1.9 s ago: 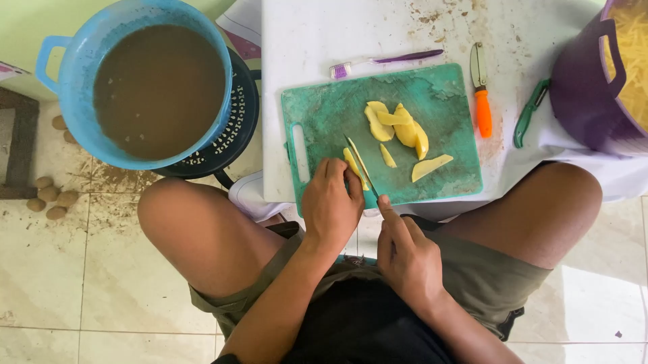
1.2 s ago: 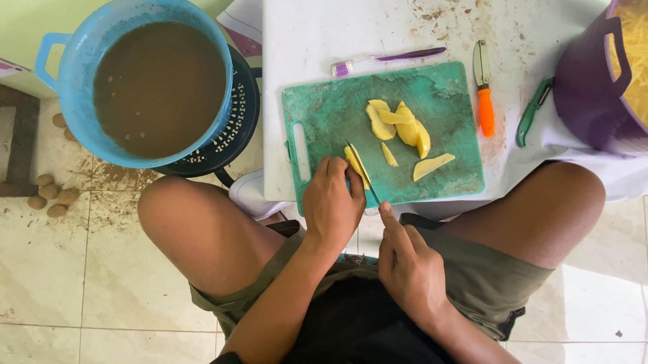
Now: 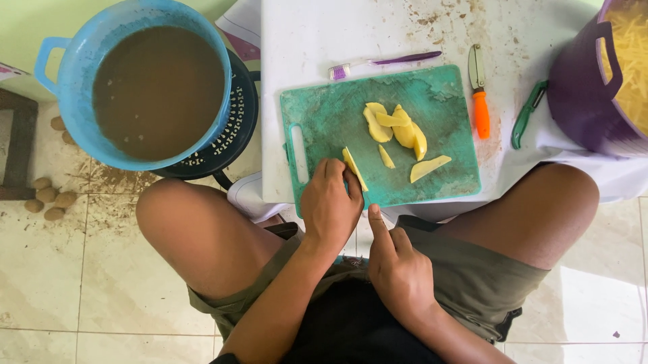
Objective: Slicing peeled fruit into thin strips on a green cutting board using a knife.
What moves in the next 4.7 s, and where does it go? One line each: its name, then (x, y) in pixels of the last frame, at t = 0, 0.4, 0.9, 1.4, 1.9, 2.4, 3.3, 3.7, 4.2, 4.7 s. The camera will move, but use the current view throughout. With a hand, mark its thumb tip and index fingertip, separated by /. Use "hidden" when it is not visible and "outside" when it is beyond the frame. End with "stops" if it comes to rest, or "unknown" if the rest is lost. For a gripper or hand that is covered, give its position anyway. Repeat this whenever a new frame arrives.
black-handled kitchen knife: (371, 204) (366, 193) (374, 205) (376, 199) (373, 203) (372, 205) (374, 210) (367, 193) (408, 193) (421, 181)
left hand: (346, 174)/(343, 179) (346, 174)/(341, 179) (345, 174)/(342, 178) (347, 175)/(344, 177) (348, 176)/(343, 177) (347, 176)/(342, 178) (346, 176)/(342, 183) (345, 174)/(344, 181) (347, 173)/(348, 180) (407, 199)/(403, 162)
right hand: (384, 238)/(376, 206) (378, 224)/(372, 195) (387, 239)/(381, 208) (390, 235)/(385, 202) (387, 237)/(382, 204) (384, 239)/(379, 206) (386, 243)/(381, 212) (377, 220)/(368, 190) (424, 218)/(409, 199) (429, 201)/(413, 184)

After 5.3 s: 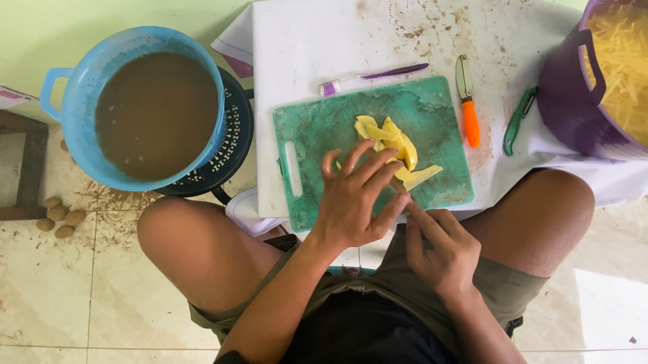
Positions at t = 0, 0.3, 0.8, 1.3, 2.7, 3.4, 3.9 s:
black-handled kitchen knife: (404, 194) (422, 193) (371, 215) (355, 214) (354, 217) (362, 228) (384, 206)
peeled yellow wedge: (339, 167) (352, 184) (328, 177) (331, 187) (331, 185) (327, 180) (342, 174)
left hand: (407, 197)/(401, 166) (341, 180)/(356, 171) (331, 187)/(325, 206) (331, 188)/(329, 186) (331, 188)/(331, 195) (330, 188)/(331, 189) (344, 186)/(339, 181)
right hand: (415, 217)/(405, 206) (434, 214)/(434, 191) (378, 247)/(380, 214) (367, 247)/(361, 213) (366, 249)/(356, 216) (375, 262)/(368, 229) (394, 237)/(389, 211)

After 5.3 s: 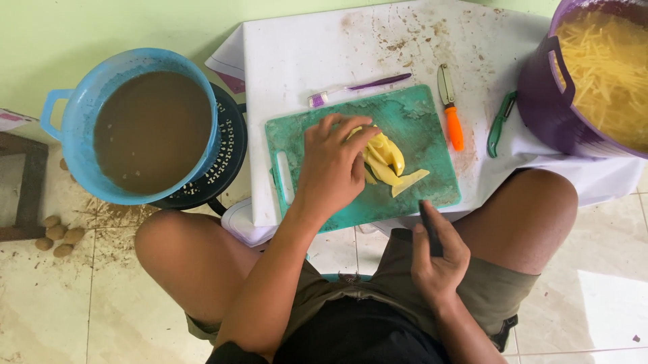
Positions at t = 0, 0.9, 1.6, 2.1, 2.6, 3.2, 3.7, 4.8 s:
black-handled kitchen knife: (420, 200) (395, 208) (373, 212) (353, 216) (359, 213) (355, 218) (352, 217) (348, 210)
peeled yellow wedge: (357, 134) (334, 115) (331, 186) (333, 189) (334, 189) (336, 189) (336, 190) (332, 186)
pile of yellow slices: (382, 155) (367, 151) (364, 146) stops
left hand: (353, 156)/(376, 132) (341, 122)/(334, 108) (328, 185)/(319, 186) (328, 186)/(324, 194) (327, 186)/(325, 192) (328, 187)/(325, 194) (328, 189)/(324, 195) (332, 191)/(326, 179)
right hand: (420, 232)/(426, 206) (401, 235)/(406, 207) (382, 242)/(382, 211) (363, 246)/(357, 214) (369, 242)/(367, 214) (367, 249)/(358, 217) (363, 250)/(357, 216) (358, 240)/(353, 208)

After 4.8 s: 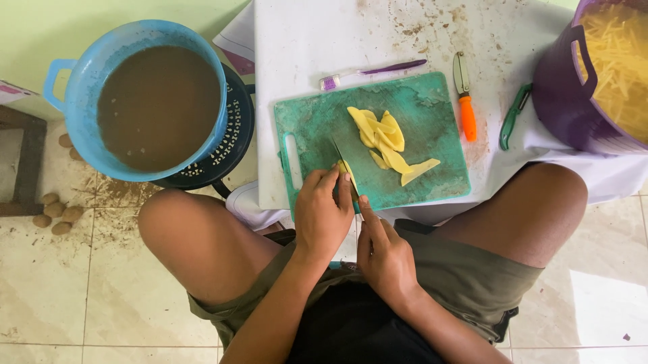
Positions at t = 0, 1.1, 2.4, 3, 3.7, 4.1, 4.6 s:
black-handled kitchen knife: (359, 199) (369, 216) (359, 202) (381, 216) (362, 215) (360, 215) (355, 200)
thin yellow slice: hidden (350, 169) (346, 167) (370, 173) (361, 169) stops
right hand: (368, 229)/(365, 197) (379, 250)/(376, 219) (368, 234)/(364, 200) (388, 250)/(389, 221) (373, 250)/(368, 216) (372, 250)/(367, 214) (364, 231)/(362, 201)

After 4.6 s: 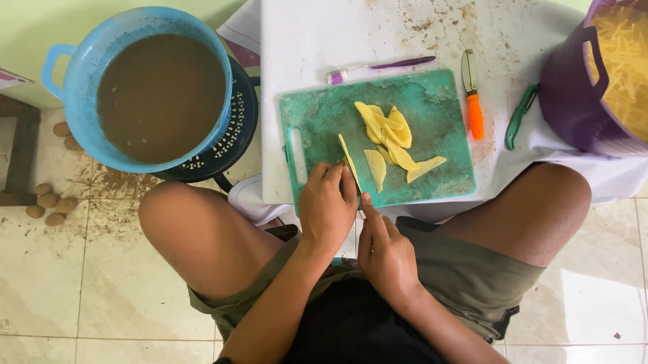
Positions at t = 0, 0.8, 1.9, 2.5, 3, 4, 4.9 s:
black-handled kitchen knife: (361, 195) (384, 219) (363, 205) (377, 224) (399, 205) (439, 197) (454, 198)
peeled yellow wedge: (347, 173) (350, 173) (349, 174) (348, 169) (357, 171) (371, 177) (374, 178)
thin yellow slice: (348, 160) (379, 177) (381, 179) (381, 179) (391, 167) (391, 178) (391, 178)
left hand: (346, 173)/(344, 169) (344, 174)/(344, 168) (345, 176)/(344, 170) (345, 172)/(344, 166) (356, 182)/(353, 162) (389, 173)/(389, 157) (363, 177)/(361, 160)
right hand: (369, 226)/(368, 196) (391, 254)/(393, 226) (370, 241)/(370, 206) (385, 257)/(383, 228) (407, 235)/(409, 208) (450, 222)/(445, 191) (433, 244)/(428, 214)

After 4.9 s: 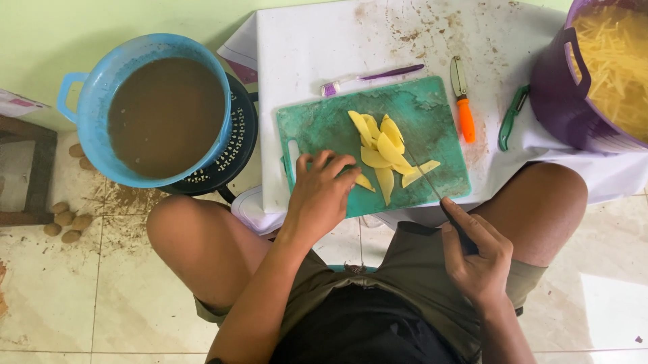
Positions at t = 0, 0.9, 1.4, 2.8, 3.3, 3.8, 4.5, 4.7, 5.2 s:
black-handled kitchen knife: (440, 199) (417, 225) (402, 236) (403, 238) (405, 241) (400, 241) (405, 245) (397, 227) (382, 228)
peeled yellow wedge: (362, 182) (356, 186) (354, 188) (355, 187) (355, 191) (355, 192) (353, 197) (352, 192) (348, 188)
left hand: (353, 182)/(350, 165) (339, 197)/(346, 182) (340, 194)/(343, 178) (337, 196)/(350, 184) (339, 196)/(348, 189) (342, 199)/(347, 187) (346, 208)/(346, 199) (341, 201)/(341, 206) (346, 202)/(343, 203)
right hand: (423, 244)/(417, 215) (431, 259)/(424, 231) (421, 266)/(407, 242) (428, 270)/(407, 245) (430, 273)/(410, 246) (425, 273)/(405, 245) (431, 279)/(411, 251) (415, 265)/(405, 232) (391, 260)/(391, 228)

